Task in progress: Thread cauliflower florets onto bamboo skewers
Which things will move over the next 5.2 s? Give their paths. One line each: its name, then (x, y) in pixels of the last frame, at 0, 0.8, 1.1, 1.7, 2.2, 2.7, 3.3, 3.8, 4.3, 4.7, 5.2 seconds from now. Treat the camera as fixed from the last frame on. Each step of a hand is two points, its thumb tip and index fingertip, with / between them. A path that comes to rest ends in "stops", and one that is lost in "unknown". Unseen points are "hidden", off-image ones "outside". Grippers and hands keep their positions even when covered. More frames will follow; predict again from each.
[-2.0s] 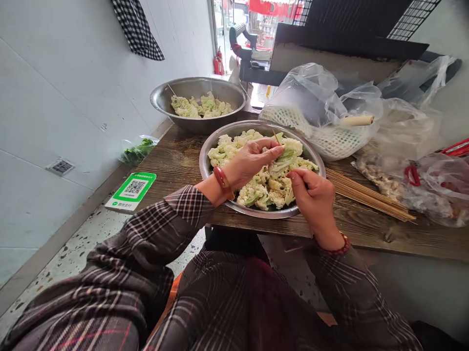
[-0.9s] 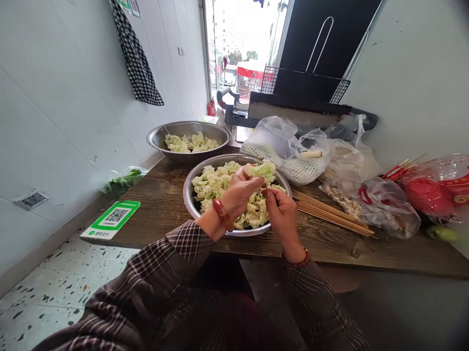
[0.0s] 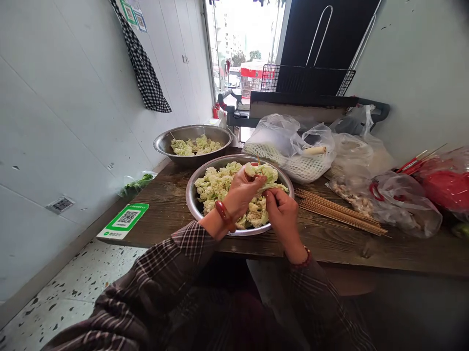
bamboo skewer with cauliflower: (265, 187) (275, 188) (287, 182) (284, 182) (282, 184) (283, 183) (280, 182) (256, 191) stops
cauliflower floret: (265, 174) (274, 175) (288, 169) (285, 171) (283, 171) (283, 171) (280, 171) (255, 183) stops
cauliflower floret: hidden hidden hidden hidden hidden hidden (255, 170) (240, 162) (233, 158) stops
left hand: (271, 178)/(262, 164) (270, 175)/(267, 175) (263, 209)/(272, 211) (271, 218)/(266, 222) (259, 203)/(263, 202) (255, 183)/(263, 181) (256, 174)/(254, 176) (239, 164)/(243, 164) (231, 159)/(233, 161) (231, 160)/(233, 162) (232, 162)/(229, 160)
right hand: (268, 192)/(262, 199) (276, 189)/(272, 195) (287, 185)/(283, 191) (283, 186)/(279, 192) (282, 187)/(277, 192) (282, 187)/(277, 192) (279, 186)/(274, 191) (257, 196)/(254, 203) (256, 199)/(253, 205) stops

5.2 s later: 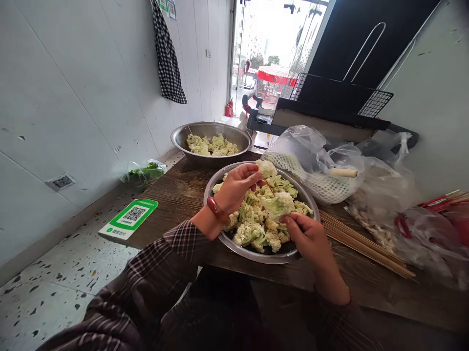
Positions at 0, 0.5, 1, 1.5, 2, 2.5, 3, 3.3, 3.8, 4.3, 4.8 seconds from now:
cauliflower floret: (267, 170) (270, 174) (270, 173) (271, 173) (272, 174) (274, 174) (279, 179) (284, 184) stops
left hand: (266, 174)/(260, 171) (267, 176)/(270, 174) (267, 177)/(260, 176) (272, 182)/(264, 175) (267, 181)/(261, 180) (268, 185)/(263, 184) (270, 189)/(267, 191) (275, 197)/(273, 200) (282, 184)/(274, 197) (283, 186)/(279, 193) (283, 184)/(279, 194)
right hand: (285, 219)/(281, 228) (286, 219)/(282, 229) (286, 218)/(279, 225) (287, 218)/(280, 225) (285, 220)/(279, 227) (287, 221)/(284, 233) (287, 220)/(288, 235) (290, 220)/(284, 228) (287, 219)/(281, 225) (289, 218)/(280, 221) (286, 219)/(279, 224)

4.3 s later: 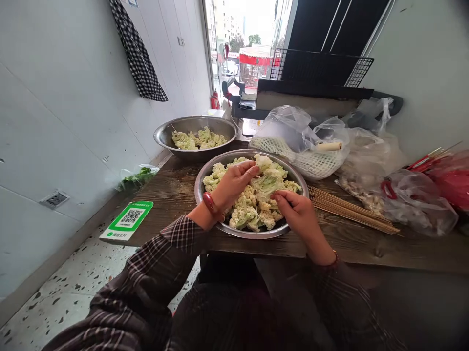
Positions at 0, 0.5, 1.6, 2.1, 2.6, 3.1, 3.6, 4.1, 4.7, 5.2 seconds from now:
bamboo skewer with cauliflower: (272, 190) (270, 191) (280, 180) (290, 178) (293, 177) (283, 182) (272, 189) (269, 190) stops
cauliflower floret: (264, 164) (265, 165) (280, 161) (295, 157) (297, 157) (285, 161) (268, 167) (265, 169) stops
cauliflower floret: hidden hidden hidden hidden hidden (254, 162) (254, 160) (249, 164) (243, 162) (245, 164)
left hand: (264, 167)/(264, 175) (264, 165)/(263, 175) (257, 164)/(262, 169) (265, 206)/(268, 208) (261, 177)/(260, 176) (253, 162)/(247, 162) (253, 166)/(252, 160) (248, 163)/(244, 162) (245, 160)/(240, 160) (244, 161)/(240, 161)
right hand: (275, 197)/(269, 201) (273, 198)/(268, 205) (282, 192)/(277, 194) (291, 188)/(284, 189) (293, 188)/(285, 190) (285, 192)/(279, 196) (275, 197)/(270, 202) (274, 199)/(270, 204) stops

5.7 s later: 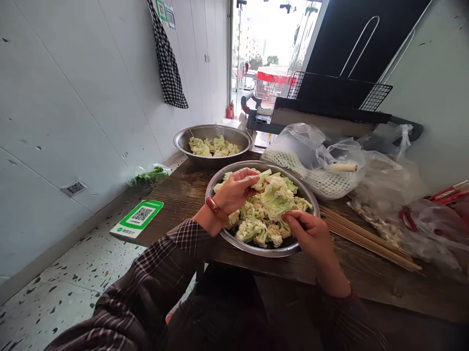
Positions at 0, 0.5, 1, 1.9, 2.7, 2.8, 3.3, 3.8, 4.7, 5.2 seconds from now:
bamboo skewer with cauliflower: (281, 208) (280, 207) (282, 203) (281, 201) (281, 205) (278, 204) (278, 198) (280, 199) (281, 200) (320, 185)
cauliflower floret: (262, 178) (264, 181) (270, 183) (268, 183) (272, 185) (269, 184) (267, 180) (270, 181) (273, 184) (309, 165)
left hand: (264, 178)/(257, 178) (266, 179)/(258, 180) (270, 183)/(265, 184) (268, 176)/(267, 180) (273, 182)/(270, 186) (270, 180)/(267, 184) (268, 177)/(266, 180) (270, 181)/(268, 186) (276, 183)/(273, 187) (277, 183)/(276, 185)
right hand: (285, 218)/(281, 222) (284, 217)/(280, 222) (288, 214)/(283, 221) (287, 212)/(281, 219) (286, 214)/(281, 220) (283, 214)/(278, 218) (286, 208)/(280, 213) (286, 209)/(280, 216) (287, 208)/(280, 216) (322, 201)/(314, 196)

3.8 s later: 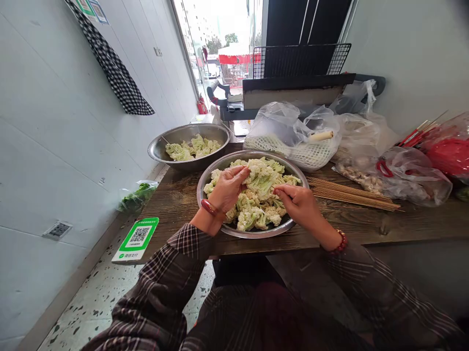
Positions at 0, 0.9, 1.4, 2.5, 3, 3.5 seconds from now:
bamboo skewer with cauliflower: (268, 183) (270, 184) (301, 161) (289, 164) (261, 188) (262, 186)
cauliflower floret: (254, 170) (257, 172) (286, 144) (276, 141) hidden hidden
cauliflower floret: hidden hidden hidden (255, 177) (233, 157) (234, 158)
left hand: (253, 169)/(253, 174) (259, 170)/(258, 174) (262, 170)/(262, 172) (253, 180)/(256, 176) (231, 160)/(228, 161) (231, 162)/(229, 161)
right hand: (276, 191)/(272, 199) (277, 190)/(273, 199) (306, 175)/(298, 172) (293, 178)/(285, 177) (272, 197)/(265, 195) (273, 196)/(268, 193)

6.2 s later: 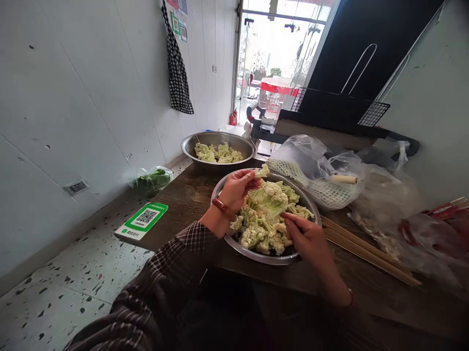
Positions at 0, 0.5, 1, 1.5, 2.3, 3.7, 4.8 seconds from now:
left hand: (257, 171)/(255, 173) (260, 173)/(256, 176) (262, 174)/(258, 176) (266, 177)/(261, 178) (262, 176)/(258, 177) (266, 180)/(262, 182) (264, 187)/(260, 191)

